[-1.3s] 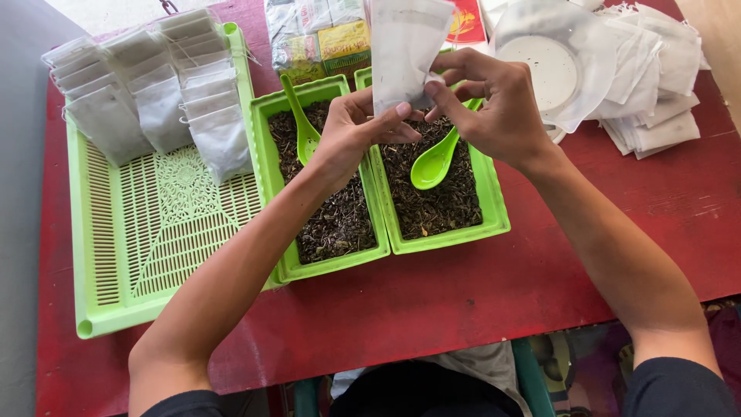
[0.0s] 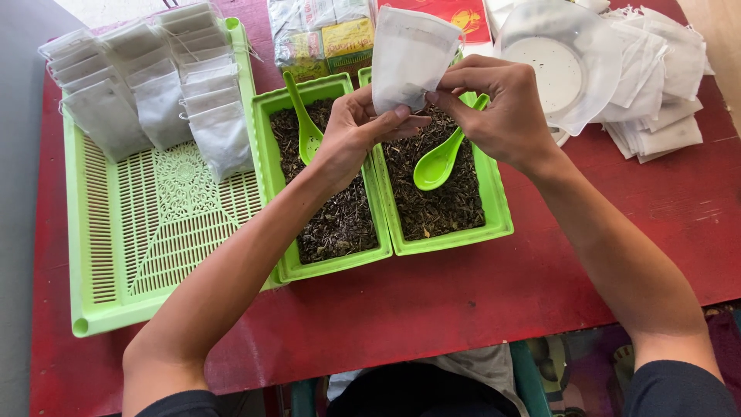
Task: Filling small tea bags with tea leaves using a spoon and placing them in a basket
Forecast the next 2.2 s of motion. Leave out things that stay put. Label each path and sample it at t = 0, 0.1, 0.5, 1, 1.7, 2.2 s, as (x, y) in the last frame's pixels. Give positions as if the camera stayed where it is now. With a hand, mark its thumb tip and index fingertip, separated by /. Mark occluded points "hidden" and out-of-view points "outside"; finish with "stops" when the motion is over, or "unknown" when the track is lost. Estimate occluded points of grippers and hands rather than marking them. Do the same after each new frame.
small white tea bag: (409, 59) (410, 56) (399, 87) (405, 65) (427, 73) (419, 82)
left hand: (408, 114)/(417, 90) (409, 115)/(416, 89) (408, 103)/(420, 93) (420, 113)/(422, 109) (435, 115)/(430, 91) (429, 115)/(425, 110)
right hand: (429, 96)/(426, 85) (432, 92)/(429, 86) (428, 88)/(426, 72) (429, 100)/(437, 109) (431, 119)/(438, 106) (432, 125)/(442, 111)

